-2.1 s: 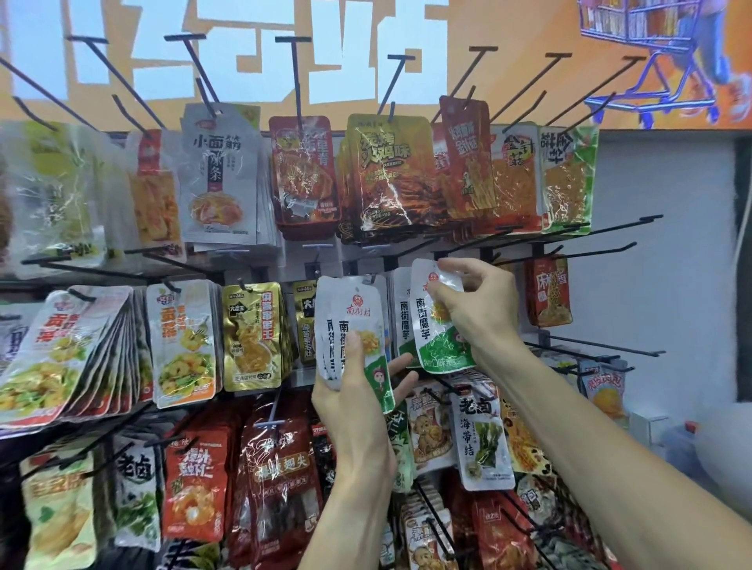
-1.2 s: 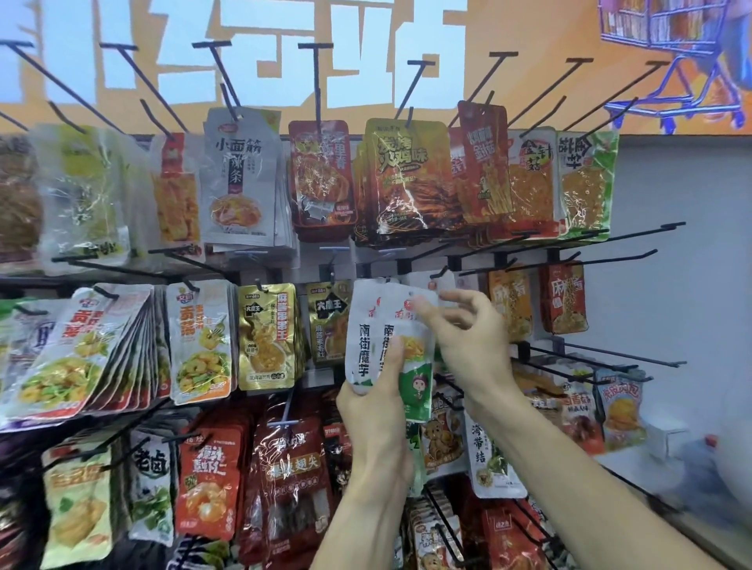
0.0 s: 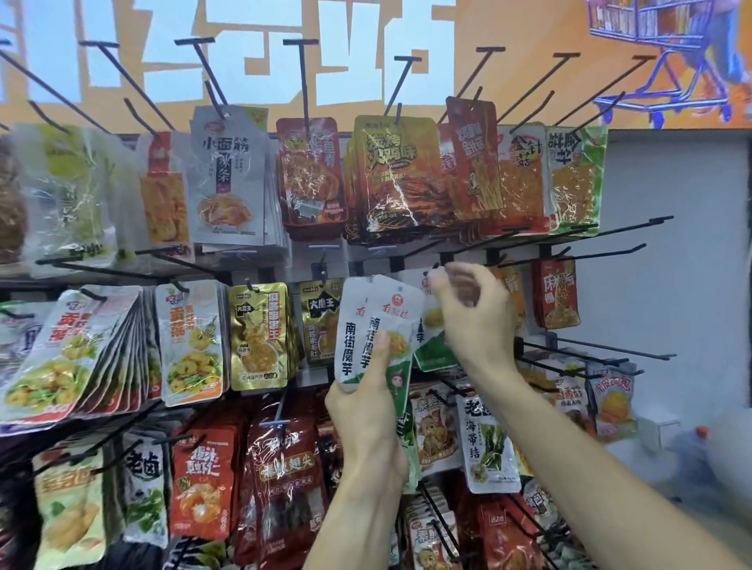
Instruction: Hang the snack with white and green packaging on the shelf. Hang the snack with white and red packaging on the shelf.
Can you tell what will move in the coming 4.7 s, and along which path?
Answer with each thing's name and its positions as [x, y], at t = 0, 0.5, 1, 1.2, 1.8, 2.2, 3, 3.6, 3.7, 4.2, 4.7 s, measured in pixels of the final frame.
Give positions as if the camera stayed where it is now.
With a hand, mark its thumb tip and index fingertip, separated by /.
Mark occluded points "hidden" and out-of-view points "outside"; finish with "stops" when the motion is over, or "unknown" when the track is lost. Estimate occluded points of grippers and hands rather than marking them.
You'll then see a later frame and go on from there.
white and green snack packet: [391, 341] [439, 313] [445, 318] [444, 321] hidden hidden hidden hidden hidden hidden hidden
white and green snack packet: [354, 333] [366, 342] [385, 334] [393, 331] [453, 317] [444, 322] hidden hidden hidden hidden hidden
left hand: [391, 332]/[378, 344] [368, 339]/[381, 349] [387, 321]/[354, 317] [399, 317]/[382, 318] [433, 257]/[421, 270] [421, 261]/[418, 270] outside outside outside outside outside
right hand: [431, 274]/[444, 265] [438, 273]/[454, 254] [447, 269]/[456, 252] [434, 275]/[445, 268] [447, 268]/[459, 262] [437, 270]/[450, 266] outside outside outside outside outside

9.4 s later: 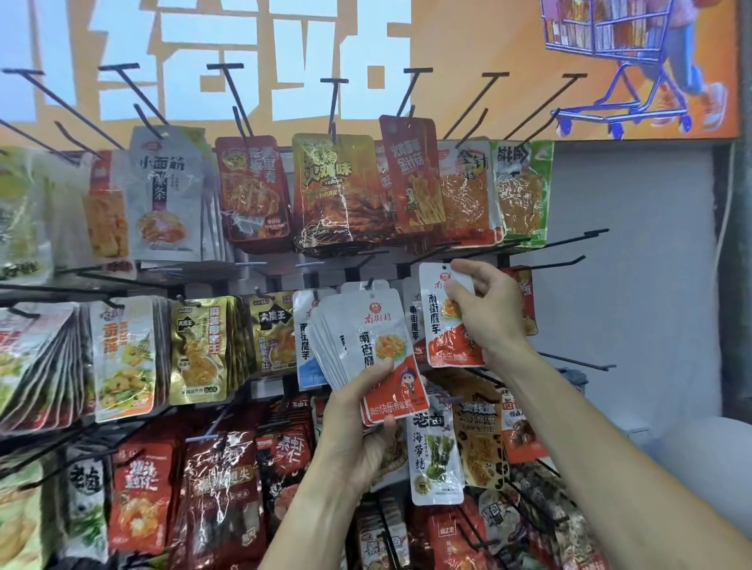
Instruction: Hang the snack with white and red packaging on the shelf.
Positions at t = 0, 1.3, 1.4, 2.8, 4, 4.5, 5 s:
white and red snack packet: [384, 355] [448, 316] [451, 316] hidden hidden hidden hidden
white and red snack packet: hidden [395, 352] [394, 353] [449, 317] hidden hidden hidden
white and red snack packet: hidden hidden hidden [384, 348] [445, 314] [441, 323] hidden
white and red snack packet: hidden hidden hidden hidden [374, 350] [383, 345] [430, 339]
left hand: [399, 368]/[405, 376] [409, 362]/[416, 366] [408, 363]/[415, 366] [383, 349]/[393, 355] [379, 357]/[395, 354] [386, 350]/[392, 353] [417, 348]/[413, 353]
right hand: [444, 279]/[449, 261] [446, 278]/[453, 263] [450, 276]/[457, 259] [441, 280]/[450, 257] [434, 279]/[447, 259] [433, 290]/[443, 269] [428, 304]/[447, 292]

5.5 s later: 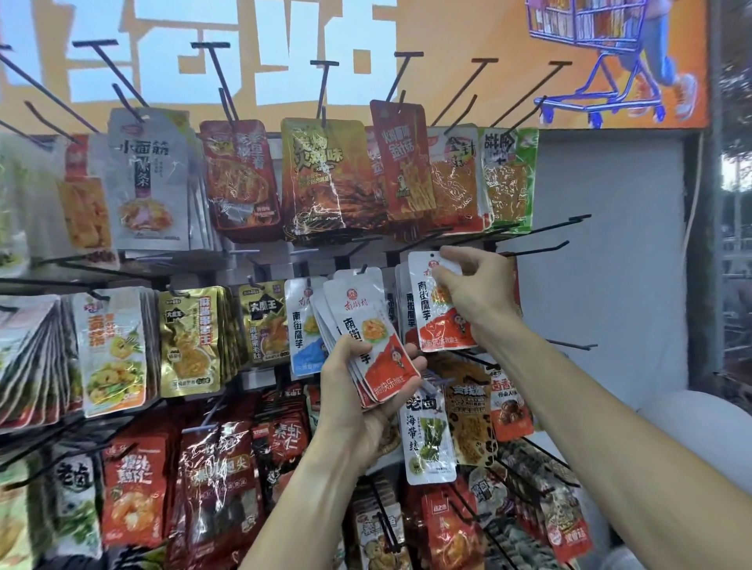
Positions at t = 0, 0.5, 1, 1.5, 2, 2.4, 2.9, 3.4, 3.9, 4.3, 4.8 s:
stack of white and red snack packets: [364, 336] [362, 336] [370, 345] [367, 345] [368, 345] [362, 345] [358, 347] [354, 349] [355, 339] [363, 336] [361, 345]
white and red snack packet: [442, 301] [426, 308] hidden hidden hidden hidden hidden hidden hidden hidden hidden
white and red snack packet: [371, 337] [380, 333] [435, 309] [439, 298] [443, 291] [440, 296] [445, 298] [441, 293] [426, 305] hidden hidden
white and red snack packet: hidden hidden hidden hidden hidden hidden hidden hidden [377, 340] [421, 322] [435, 299]
left hand: [379, 345]/[401, 343] [383, 341]/[390, 339] [395, 337]/[405, 344] [375, 343]/[408, 350] [372, 345]/[408, 353] [364, 346]/[401, 352] [360, 348]/[397, 353] [355, 349]/[392, 352] [375, 339]/[392, 344] [399, 333]/[387, 331] [388, 331]/[394, 339]
right hand: [433, 262]/[444, 247] [417, 274]/[428, 261] [426, 284]/[461, 263] [430, 266]/[456, 245] [437, 262]/[448, 230] [433, 265]/[440, 252] [435, 267]/[439, 248] [430, 257]/[438, 251] [416, 271]/[429, 258] [425, 289]/[443, 285] [427, 263]/[441, 250]

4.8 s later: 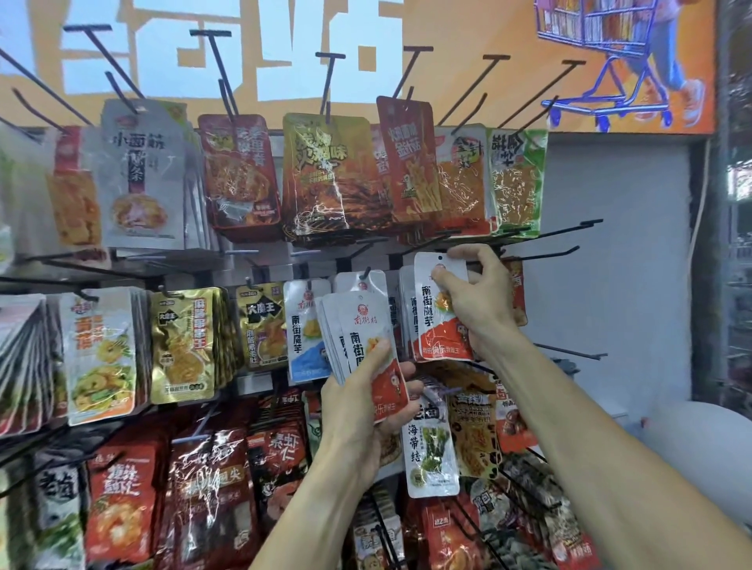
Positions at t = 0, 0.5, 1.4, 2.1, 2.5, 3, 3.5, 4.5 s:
white and red snack packet: hidden [393, 347] [444, 309] [435, 313] hidden hidden hidden hidden
white and red snack packet: hidden hidden hidden [388, 346] [427, 336] [443, 309] [435, 311] hidden
white and red snack packet: hidden hidden hidden hidden hidden hidden [368, 348] [449, 308]
left hand: [393, 338]/[399, 347] [387, 344]/[406, 347] [370, 341]/[401, 349] [385, 336]/[399, 337] [396, 334]/[398, 342] [372, 336]/[383, 339] [374, 333]/[387, 337] [379, 336]/[389, 339]
right hand: [433, 267]/[448, 254] [430, 276]/[441, 265] [436, 270]/[451, 252] [420, 277]/[432, 265] [425, 301]/[462, 288] [433, 273]/[455, 257] [428, 271]/[436, 266] [449, 276]/[452, 259]

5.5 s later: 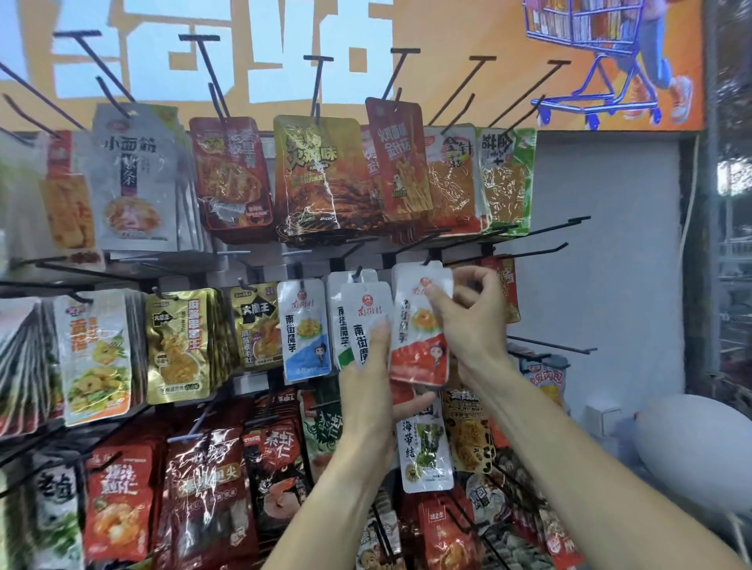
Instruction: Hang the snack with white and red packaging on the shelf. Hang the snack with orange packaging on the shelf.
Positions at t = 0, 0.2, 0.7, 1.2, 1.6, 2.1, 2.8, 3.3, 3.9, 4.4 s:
stack of white and red snack packets: [372, 335] [365, 346] [379, 331] [434, 305] [431, 313] [428, 310] [441, 357] hidden hidden hidden
white and red snack packet: [421, 324] [438, 306] [426, 312] hidden hidden hidden hidden hidden hidden hidden
left hand: [392, 324]/[415, 346] [360, 324]/[385, 333] [379, 322]/[399, 355] [437, 290]/[409, 243] [426, 295]/[408, 257] [422, 303]/[406, 262] outside outside outside outside
right hand: [424, 285]/[452, 277] [436, 265]/[446, 255] [423, 272]/[431, 260] [429, 274]/[443, 258] [423, 276]/[429, 265] [430, 293]/[437, 282] outside outside outside outside

